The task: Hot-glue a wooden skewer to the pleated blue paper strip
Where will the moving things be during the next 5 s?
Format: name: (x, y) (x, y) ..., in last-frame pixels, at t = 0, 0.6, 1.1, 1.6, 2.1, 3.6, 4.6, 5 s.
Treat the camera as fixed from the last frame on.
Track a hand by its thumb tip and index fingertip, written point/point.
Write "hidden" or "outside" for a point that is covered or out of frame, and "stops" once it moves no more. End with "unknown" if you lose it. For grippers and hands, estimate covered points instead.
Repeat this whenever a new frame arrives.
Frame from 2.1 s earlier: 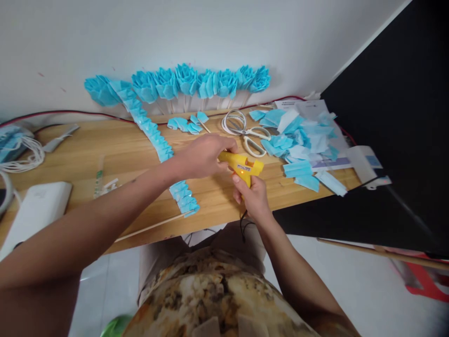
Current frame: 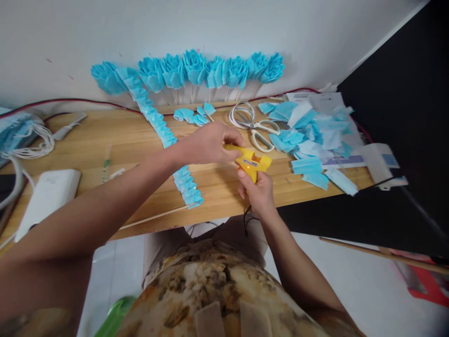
yellow hot glue gun: (250, 162) (251, 162) (248, 163) (247, 164) (247, 164) (254, 160) (264, 158) (265, 158)
left hand: (233, 152)/(241, 152) (231, 149)/(242, 151) (230, 145)/(236, 148) (228, 143)/(237, 149) (224, 148)/(238, 153) (232, 146)/(232, 145) (233, 138)/(231, 144) (241, 143)/(237, 147)
right hand: (237, 169)/(238, 177) (237, 169)/(238, 178) (235, 170)/(236, 177) (234, 171)/(237, 180) (234, 171)/(237, 180) (241, 167)/(236, 165) (252, 165)/(244, 160) (252, 166)/(243, 161)

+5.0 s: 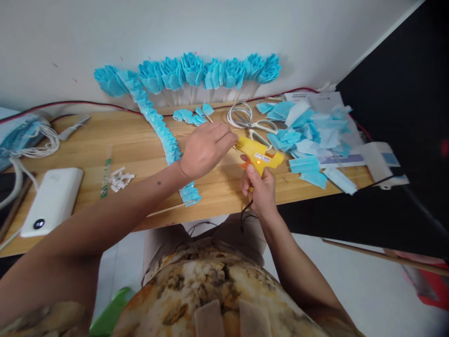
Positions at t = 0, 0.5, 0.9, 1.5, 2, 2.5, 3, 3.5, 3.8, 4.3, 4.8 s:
yellow hot glue gun: (260, 156) (259, 156) (252, 157) (250, 157) (253, 152) (248, 159) (250, 159) (247, 161) (245, 161) stops
left hand: (237, 141)/(234, 145) (106, 144)/(104, 156) (106, 168)/(98, 178) (105, 166)/(113, 173) (164, 155)/(175, 139) (240, 156)/(244, 145) (231, 152)/(246, 145) (235, 150)/(243, 150) (230, 150)/(238, 152) (224, 150)/(236, 153) (232, 152)/(237, 154)
right hand: (247, 163)/(240, 159) (247, 163)/(242, 164) (240, 165)/(238, 161) (236, 167)/(235, 161) (242, 164)/(234, 160) (236, 167)/(239, 177) (237, 166)/(233, 169) (234, 166)/(233, 174) (232, 168)/(232, 175) (231, 170)/(235, 182) (231, 168)/(234, 179)

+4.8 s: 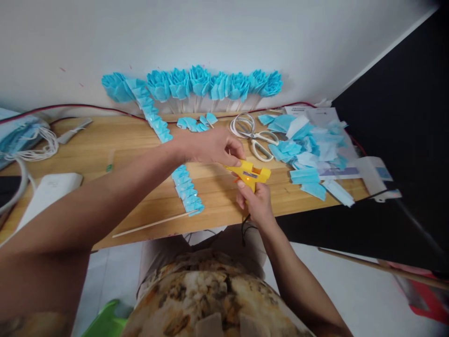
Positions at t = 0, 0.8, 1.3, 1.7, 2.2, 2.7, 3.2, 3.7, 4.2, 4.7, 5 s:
yellow hot glue gun: (249, 174) (251, 172) (252, 171) (251, 169) (253, 171) (253, 172) (249, 170) (251, 169) (283, 170) (280, 173) (280, 173)
left hand: (238, 163)/(243, 164) (234, 164)/(243, 164) (241, 169)/(241, 161) (237, 168)/(243, 162) (236, 162)/(246, 163) (250, 169)/(244, 163) (237, 161)/(242, 161) (239, 150)/(245, 154) (233, 186)/(225, 186) (225, 170)/(225, 174) (226, 175)/(225, 180)
right hand: (237, 179)/(238, 189) (238, 178)/(237, 187) (240, 177)/(241, 188) (240, 176)/(241, 184) (240, 178)/(238, 187) (240, 177)/(236, 185) (238, 179)/(237, 185) (239, 177)/(236, 179) (269, 175)/(264, 174) (268, 179)/(259, 174) (268, 179)/(259, 174)

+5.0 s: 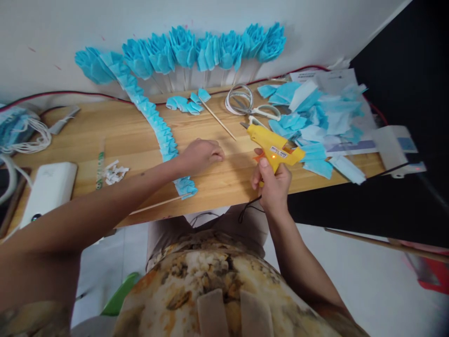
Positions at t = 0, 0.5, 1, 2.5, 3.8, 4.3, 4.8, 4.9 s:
yellow hot glue gun: (276, 150) (274, 151) (263, 150) (227, 160) (231, 154) (237, 151) (233, 151) (231, 151)
left hand: (220, 158)/(220, 163) (167, 132)/(170, 139) (102, 164)/(103, 169) (202, 152)/(218, 154) (209, 149)/(225, 146) (228, 154)/(228, 144) (213, 148)/(228, 148) (210, 146)/(231, 146)
right hand: (261, 157)/(254, 154) (260, 158)/(255, 154) (248, 159)/(247, 158) (217, 171)/(221, 178) (225, 165)/(228, 174) (227, 161)/(231, 174) stops

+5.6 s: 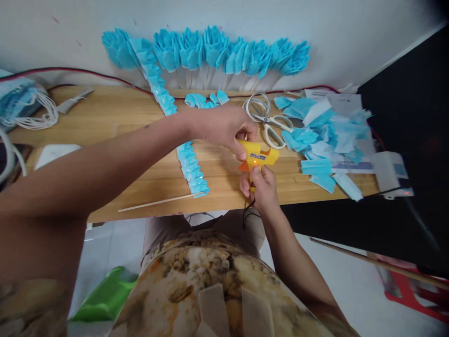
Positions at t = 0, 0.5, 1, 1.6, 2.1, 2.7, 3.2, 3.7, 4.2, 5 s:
left hand: (245, 157)/(249, 149) (247, 156)/(250, 149) (232, 148)/(250, 149) (253, 153)/(249, 150) (245, 147)/(248, 151) (245, 159)/(242, 150) (244, 154)/(247, 148) (236, 150)/(249, 152) (244, 138)/(241, 140) (98, 155)/(77, 172)
right hand: (254, 165)/(250, 179) (253, 163)/(250, 175) (254, 163)/(250, 177) (253, 164)/(246, 176) (254, 166)/(247, 180) (252, 166)/(249, 180) (251, 164)/(247, 176) (254, 165)/(249, 178) (260, 162)/(247, 168) (260, 162)/(244, 164)

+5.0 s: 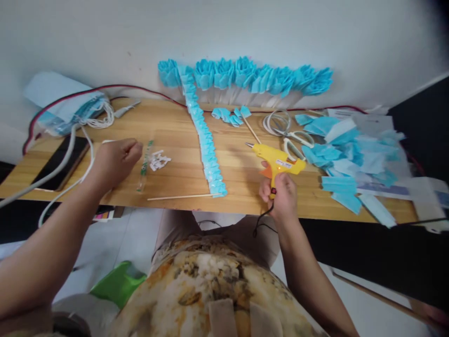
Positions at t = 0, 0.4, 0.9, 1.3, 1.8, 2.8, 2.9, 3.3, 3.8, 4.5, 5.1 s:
yellow hot glue gun: (279, 162) (279, 162) (281, 161) (280, 166) (268, 169) (265, 167) (265, 167) (266, 165) (269, 162) (273, 161) (268, 163)
left hand: (142, 150)/(126, 162) (151, 162)/(165, 152) (158, 164)/(163, 137) (269, 167)/(284, 134) (261, 164)/(271, 166) (255, 162)/(270, 165) (253, 161)/(268, 165) (258, 160)/(264, 163) (255, 156)/(271, 161) (268, 157)/(271, 160) (256, 153)/(263, 160)
right hand: (279, 169)/(263, 172) (279, 170)/(262, 172) (289, 166)/(261, 165) (286, 172)/(263, 186) (275, 177)/(259, 187) (272, 173)/(261, 186) (272, 173)/(261, 187) (271, 169)/(261, 190) (275, 167)/(261, 181) (280, 165)/(262, 178) (276, 169)/(260, 182)

